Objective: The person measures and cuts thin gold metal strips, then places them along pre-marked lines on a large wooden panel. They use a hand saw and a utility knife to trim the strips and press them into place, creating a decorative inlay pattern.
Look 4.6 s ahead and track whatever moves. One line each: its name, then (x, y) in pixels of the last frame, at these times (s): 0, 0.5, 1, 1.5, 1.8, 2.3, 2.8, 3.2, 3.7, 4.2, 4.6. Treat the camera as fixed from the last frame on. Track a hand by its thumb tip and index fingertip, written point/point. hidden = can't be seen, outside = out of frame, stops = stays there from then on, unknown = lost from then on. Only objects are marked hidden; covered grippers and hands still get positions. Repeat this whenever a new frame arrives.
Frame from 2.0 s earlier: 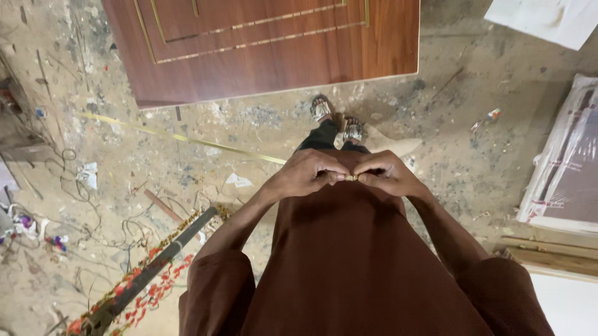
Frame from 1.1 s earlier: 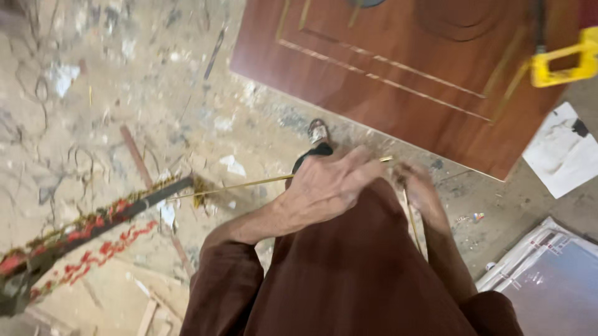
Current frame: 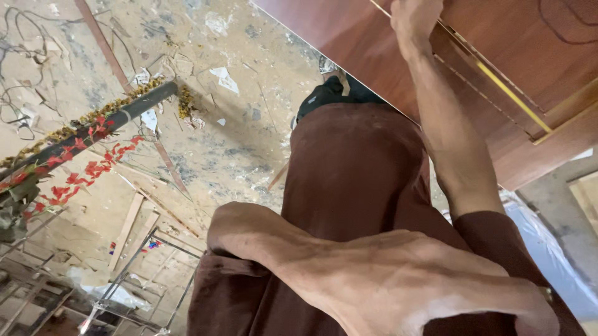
long gold metal strip: hidden hidden hidden (313, 232) (251, 182) (262, 200) (269, 207) (272, 217) (270, 223) (259, 241) (269, 186)
left hand: outside outside (399, 333)/(445, 247) (334, 196)/(329, 171) (377, 139)/(370, 126) (392, 156)/(375, 134) (391, 155)/(373, 134) (392, 154)/(374, 135) (386, 154)/(370, 135) (366, 150)/(356, 135) (355, 142)/(344, 131)

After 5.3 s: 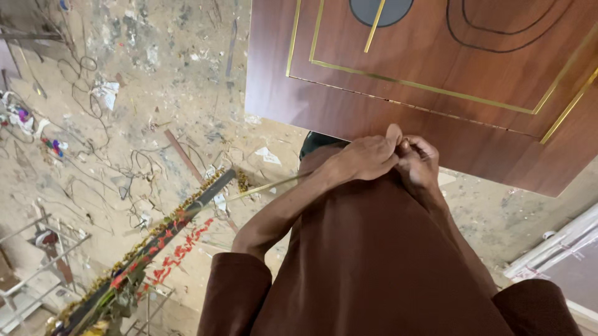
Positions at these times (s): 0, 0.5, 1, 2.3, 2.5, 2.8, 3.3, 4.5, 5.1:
long gold metal strip: (290, 179) (236, 171) (250, 138) (372, 101) (375, 101) (382, 102) (358, 92) (228, 161) (145, 76)
left hand: (394, 153)/(390, 140) (352, 143)/(346, 137) (356, 137)/(352, 130) (440, 122)/(440, 119) (448, 122)/(446, 120) (467, 124)/(463, 121) (458, 119)/(456, 121) (256, 145)/(257, 144) (174, 58)/(178, 62)
right hand: (403, 146)/(400, 141) (381, 152)/(383, 139) (393, 141)/(392, 137) (455, 149)/(487, 134) (458, 149)/(489, 132) (461, 147)/(493, 129) (469, 141)/(514, 127) (338, 107)/(334, 110) outside

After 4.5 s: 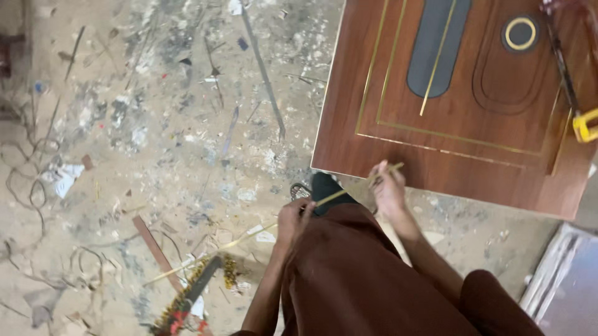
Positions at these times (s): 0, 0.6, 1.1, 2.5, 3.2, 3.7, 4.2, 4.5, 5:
long gold metal strip: (276, 224) (192, 142) (110, 84) outside outside outside outside outside outside
left hand: (314, 202)/(312, 202) (230, 126)/(229, 131) (152, 20)/(154, 27) outside outside outside outside outside outside
right hand: (384, 164)/(379, 168) (317, 81)/(313, 82) outside unknown

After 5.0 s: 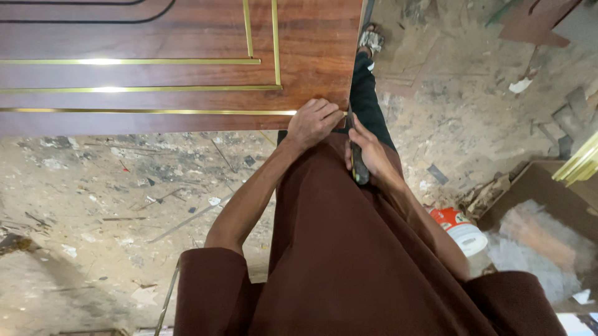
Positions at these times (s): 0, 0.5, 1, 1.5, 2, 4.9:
long gold metal strip: (163, 111) (159, 119) (158, 123) (155, 120) (143, 104) outside
metal file with black and yellow handle: (352, 131) (351, 137) (354, 151) (347, 133) (433, 85) hidden
left hand: (338, 120)/(340, 115) (337, 123)/(340, 118) (336, 126)/(339, 119) (334, 123)/(338, 117) (335, 116)/(340, 107) outside
right hand: (353, 136)/(352, 118) (351, 142)/(349, 121) (350, 144)/(349, 125) (349, 135)/(348, 118) (428, 97)/(430, 95) unknown

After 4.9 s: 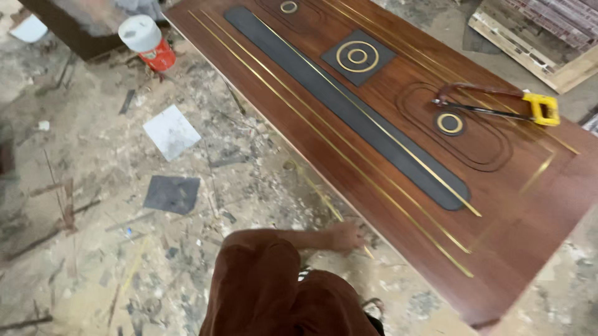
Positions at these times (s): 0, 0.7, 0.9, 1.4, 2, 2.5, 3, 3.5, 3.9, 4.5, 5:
long gold metal strip: (322, 198) (361, 185) stops
shorter gold metal strip: (509, 205) (509, 205) (509, 205) (524, 208) (448, 233) (387, 253) (417, 267) (433, 271) stops
left hand: (358, 248)/(361, 245) (425, 230)/(427, 225) (466, 248)/(458, 240) (469, 240)/(463, 242) (438, 266)/(436, 265) (426, 292)/(419, 292) (457, 329)/(447, 326) outside outside stops

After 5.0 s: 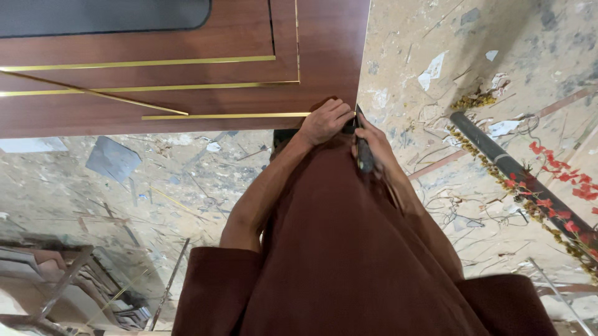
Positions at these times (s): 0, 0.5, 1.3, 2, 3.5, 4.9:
shorter gold metal strip: (249, 116) (249, 115) (253, 109) (178, 30) (251, 106) (220, 202)
metal file with black and yellow handle: (360, 133) (364, 145) (395, 113) (392, 101) (364, 131) (198, 19)
left hand: (348, 119)/(353, 112) (348, 120)/(354, 112) (349, 115)/(353, 109) outside (348, 108)/(348, 105) (264, 122)/(268, 113)
right hand: (359, 140)/(363, 122) (360, 139)/(363, 120) (399, 124)/(394, 109) (400, 108)/(392, 96) (366, 135)/(363, 114) (258, 51)/(254, 27)

